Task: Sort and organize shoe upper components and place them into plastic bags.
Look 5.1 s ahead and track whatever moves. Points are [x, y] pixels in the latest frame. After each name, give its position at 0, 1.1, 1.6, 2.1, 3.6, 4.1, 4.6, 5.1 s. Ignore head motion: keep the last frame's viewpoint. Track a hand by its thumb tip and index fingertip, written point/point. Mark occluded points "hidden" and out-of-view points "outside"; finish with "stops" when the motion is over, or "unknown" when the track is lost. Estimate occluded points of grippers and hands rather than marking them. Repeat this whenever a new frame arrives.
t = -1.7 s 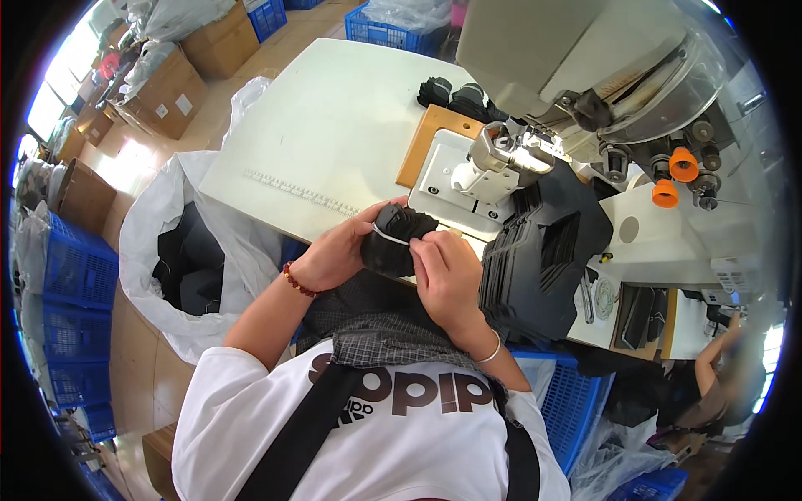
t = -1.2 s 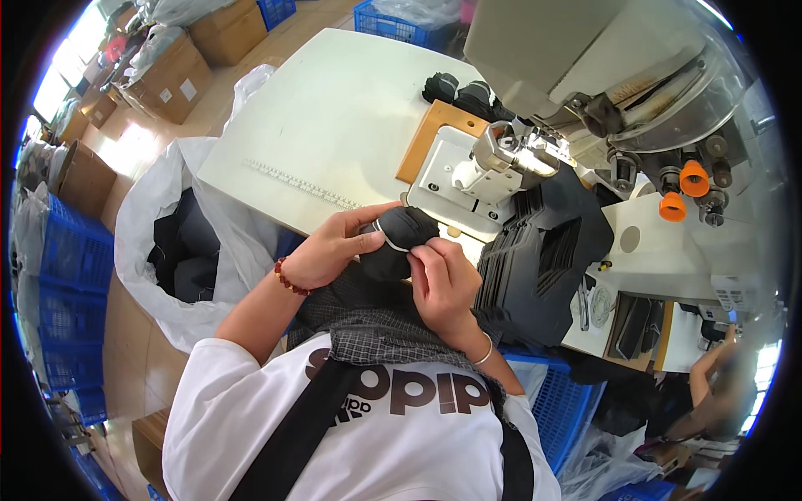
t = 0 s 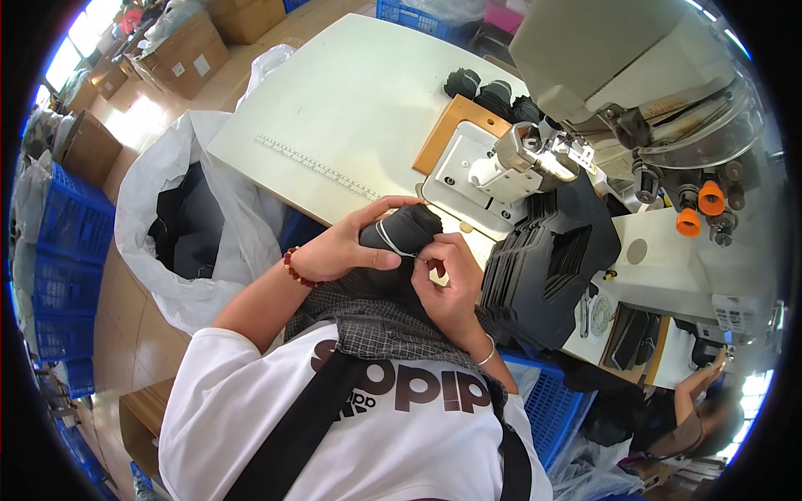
bundle of black fabric pieces: [400, 234] [378, 217] [380, 221] [381, 220] [348, 224] [345, 198] [357, 202] [368, 208]
white rubber band: [391, 243] [379, 211] [383, 216] [384, 220] [330, 209] [345, 204] [365, 209] [376, 207]
left hand: [402, 266]/[417, 203] [383, 241]/[371, 181] [386, 246]/[375, 189] [385, 244]/[378, 190] [315, 223]/[365, 201] [314, 171]/[360, 174] [323, 169]/[372, 187] [387, 251]/[353, 170]
right hand: [417, 262]/[425, 256] [383, 225]/[394, 223] [393, 225]/[398, 224] [392, 227]/[397, 225] [403, 215]/[406, 226] [383, 234]/[388, 238] [402, 226]/[408, 225] [395, 227]/[406, 214]

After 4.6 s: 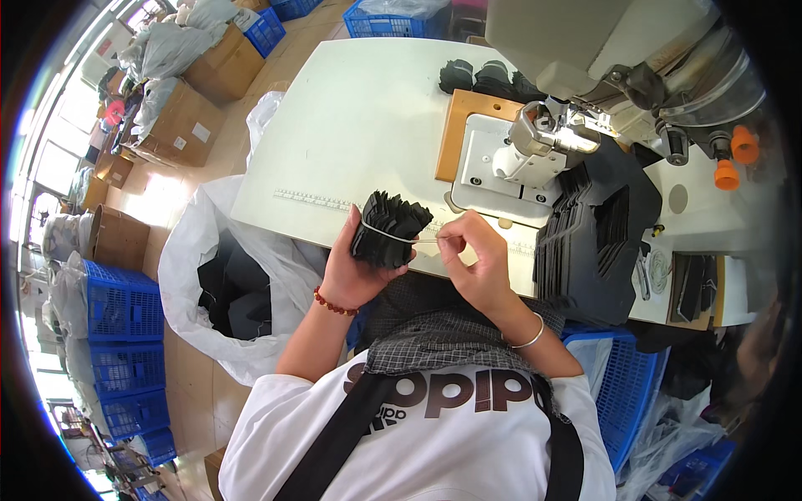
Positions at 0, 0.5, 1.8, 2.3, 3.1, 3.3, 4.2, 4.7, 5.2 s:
bundle of black fabric pieces: [390, 230] [402, 235] [383, 226] [393, 225] [353, 221] [360, 232] [385, 240] [391, 242] [387, 234]
white rubber band: [399, 237] [408, 234] [384, 235] [397, 245] [424, 220] [429, 227] [426, 250] [430, 251] [426, 257]
left hand: [347, 208]/[400, 212] [432, 271]/[375, 202] [340, 207]/[384, 201] [362, 208]/[394, 203] [318, 203]/[373, 197] [327, 211]/[388, 199] [336, 214]/[397, 208] [343, 213]/[405, 211] [350, 208]/[408, 208]
right hand: [440, 244]/[445, 242] [433, 249]/[439, 234] [419, 250]/[421, 231] [424, 272]/[427, 268] [482, 207]/[470, 213] [479, 210]/[468, 217] [431, 259]/[429, 240] [444, 251]/[442, 248] [435, 273]/[442, 264]

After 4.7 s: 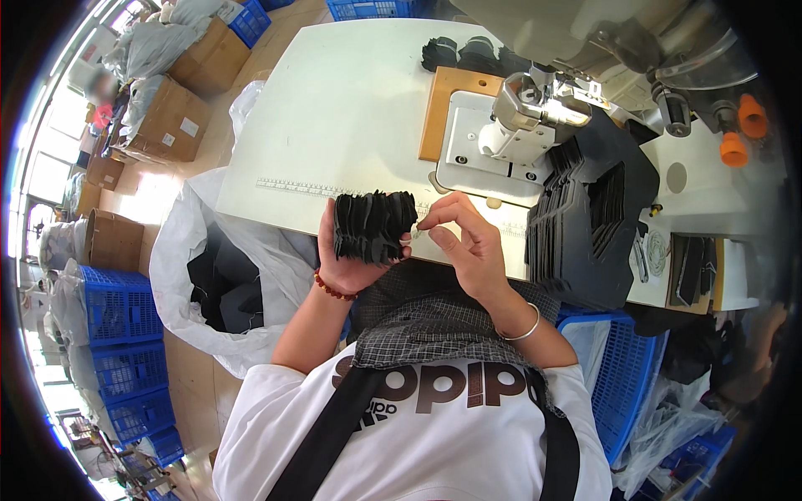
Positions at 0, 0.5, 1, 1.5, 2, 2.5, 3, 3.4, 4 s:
bundle of black fabric pieces: [373, 227] [369, 218] [370, 217] [368, 222] [333, 209] [391, 253] [411, 229] [409, 223] [419, 222]
white rubber band: [414, 234] [410, 241] [406, 234] [410, 247] [442, 258] [483, 273] [660, 289] [662, 284] [668, 280]
left hand: [324, 199]/[386, 193] [330, 194]/[389, 191] [329, 195]/[385, 186] [320, 199]/[376, 187] [298, 187]/[352, 181] [351, 204]/[416, 227] [379, 187]/[434, 202] [377, 186]/[431, 197] [386, 185]/[440, 201]
right hand: [427, 234]/[425, 231] [420, 257]/[426, 247] [416, 252]/[421, 244] [426, 246]/[422, 241] [441, 254]/[449, 251] [504, 276]/[506, 271] [680, 280]/[668, 280] [674, 281]/[666, 279] [676, 273]/[669, 272]

